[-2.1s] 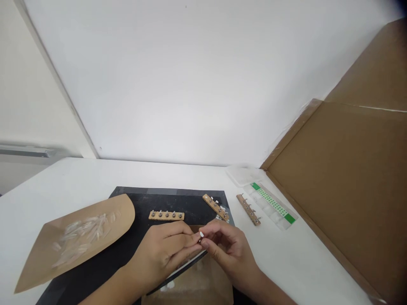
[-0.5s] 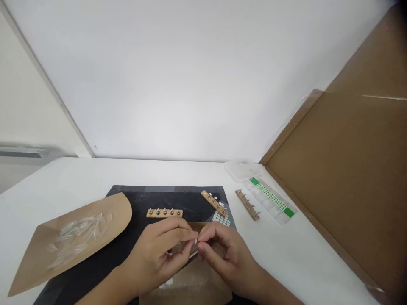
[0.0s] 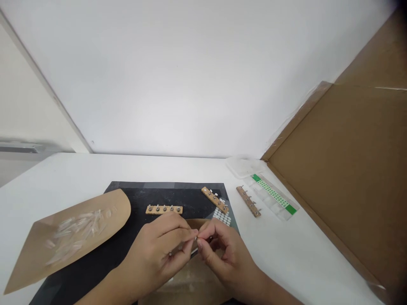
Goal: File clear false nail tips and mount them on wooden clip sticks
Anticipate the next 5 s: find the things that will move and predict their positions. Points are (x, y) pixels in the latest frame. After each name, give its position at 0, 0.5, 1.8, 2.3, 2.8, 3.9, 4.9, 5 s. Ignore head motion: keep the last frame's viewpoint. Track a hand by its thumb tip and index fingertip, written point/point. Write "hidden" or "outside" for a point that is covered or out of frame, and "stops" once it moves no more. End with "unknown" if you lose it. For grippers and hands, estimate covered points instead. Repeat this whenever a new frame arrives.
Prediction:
small metal nail holder with white adhesive dot: (196, 239) (193, 243) (195, 249) (199, 243) (201, 241) (200, 252) (201, 255) (203, 251)
thin metal nail file: (191, 252) (191, 252) hidden hidden (173, 253) (183, 256) stops
left hand: (190, 237)/(200, 238) (186, 238)/(188, 255) (190, 246)/(186, 259) (194, 244)/(200, 245) (195, 242)/(202, 242) (193, 251)/(205, 249) (194, 252)/(202, 252) (194, 252)/(204, 253)
right hand: (198, 239)/(199, 246) (194, 244)/(198, 251) (190, 257)/(202, 255) (196, 245)/(205, 251) (200, 244)/(205, 250) (200, 258)/(202, 255) (202, 262)/(206, 260) (204, 258)/(208, 258)

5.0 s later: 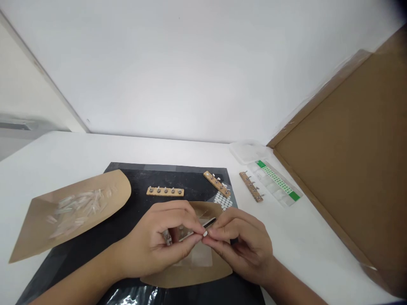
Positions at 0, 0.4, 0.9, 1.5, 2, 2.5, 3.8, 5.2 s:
thin metal nail file: (186, 237) (185, 237) (184, 238) (185, 239) (179, 242) (179, 240) (182, 240) (184, 239)
left hand: (196, 234)/(207, 236) (196, 233)/(206, 235) (193, 230)/(201, 230) (192, 231)/(199, 233) (193, 233)/(196, 237) (193, 232)/(191, 237) (198, 242)/(196, 239) (200, 238)/(197, 240)
right hand: (206, 240)/(212, 241) (201, 246)/(211, 245) (200, 242)/(206, 241) (202, 250)/(200, 240) (201, 246)/(210, 241) (200, 244)/(211, 241) (204, 229)/(216, 230) (205, 233)/(217, 231)

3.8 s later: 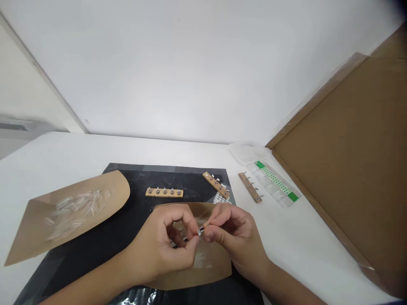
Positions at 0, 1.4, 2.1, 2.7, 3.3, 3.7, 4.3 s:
small metal nail holder with white adhesive dot: (201, 231) (203, 232) (204, 231) (201, 232) (206, 240) (206, 234) (202, 225)
left hand: (197, 243)/(195, 240) (200, 239)/(196, 241) (203, 239)/(199, 241) (195, 234)/(205, 233) (199, 236)/(206, 236) (198, 236)/(205, 237) (197, 224)/(202, 226)
right hand: (203, 230)/(216, 231) (205, 234)/(216, 232) (204, 236)/(214, 230) (201, 241)/(203, 238) (198, 250)/(206, 240) (205, 241)/(206, 233) (204, 228)/(206, 230)

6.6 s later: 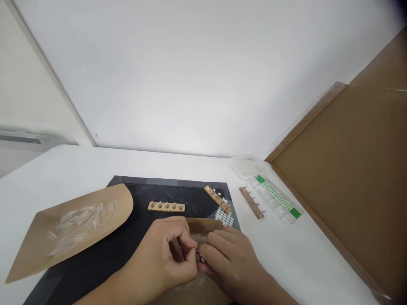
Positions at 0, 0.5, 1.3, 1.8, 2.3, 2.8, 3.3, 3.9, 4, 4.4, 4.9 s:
small metal nail holder with white adhesive dot: (200, 256) (196, 257) (203, 254) (205, 256) (204, 253) (206, 252) (206, 263) (209, 251) (209, 250) (209, 246) (205, 246)
thin metal nail file: hidden hidden hidden hidden (179, 260) (181, 257) (184, 253) (177, 264) (176, 263) (179, 257) (176, 261)
left hand: (191, 254)/(190, 255) (189, 258)/(185, 259) (202, 254)/(194, 256) (202, 258)/(199, 257) (193, 250)/(202, 253) (194, 246)/(198, 256) (198, 257)/(206, 263) (197, 253)/(206, 257) (196, 251)/(206, 255) (197, 247)/(207, 246) (197, 245)/(210, 247)
right hand: (197, 261)/(208, 265) (196, 262)/(207, 266) (205, 266)/(205, 265) (206, 265)/(206, 264) (202, 261)/(208, 260) (210, 261)/(211, 271) (212, 258)/(210, 280) (209, 257)/(206, 261) (209, 255)/(205, 258) (207, 253)/(207, 262) (211, 247)/(212, 266)

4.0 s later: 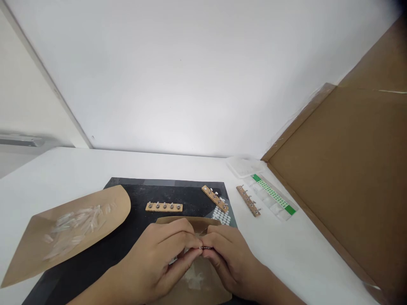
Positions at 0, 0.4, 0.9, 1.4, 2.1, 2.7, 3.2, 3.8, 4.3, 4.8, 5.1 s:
small metal nail holder with white adhesive dot: (205, 247) (206, 244) (202, 243) (204, 245) (201, 248) (201, 250) (201, 247) (197, 248) (197, 252) (198, 251) (199, 244)
left hand: (193, 249)/(203, 252) (194, 245)/(204, 244) (193, 243)/(207, 244) (194, 242)/(203, 248) (191, 246)/(197, 255) (190, 247)/(196, 255) (191, 247)/(199, 251) (190, 248)/(191, 259) (187, 250)/(187, 261) (189, 255)/(187, 261) (196, 250)/(198, 255)
right hand: (205, 252)/(202, 256) (203, 250)/(204, 259) (207, 244)/(209, 263) (203, 254)/(207, 258) (201, 255)/(207, 261) (202, 254)/(203, 259) (201, 252)/(205, 256) (198, 253)/(205, 258) (197, 256)/(202, 261) (201, 253)/(200, 259) (202, 245)/(201, 259)

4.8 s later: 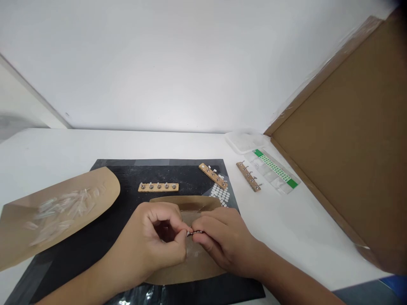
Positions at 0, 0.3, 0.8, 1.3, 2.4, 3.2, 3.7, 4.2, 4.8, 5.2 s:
small metal nail holder with white adhesive dot: (194, 232) (195, 225) (197, 221) (197, 223) (196, 221) (194, 222) (192, 226) (191, 229) (195, 225) (196, 228)
thin metal nail file: hidden hidden hidden hidden (167, 246) (170, 240) (171, 240) (170, 235) (171, 237) (171, 239)
left hand: (184, 236)/(182, 243) (192, 232)/(194, 237) (196, 223)/(195, 220) (195, 224)/(197, 227) (193, 222)/(194, 227) (187, 224)/(199, 226) (185, 222)/(192, 233) (187, 229)/(188, 236) (196, 221)/(194, 234) (199, 229)/(193, 237)
right hand: (196, 237)/(196, 239) (197, 228)/(198, 239) (198, 225)/(197, 235) (199, 225)/(201, 237) (198, 223)/(198, 236) (198, 224)/(199, 230) (195, 227)/(198, 234) (195, 230)/(197, 240) (200, 227)/(192, 240) (200, 229)/(196, 243)

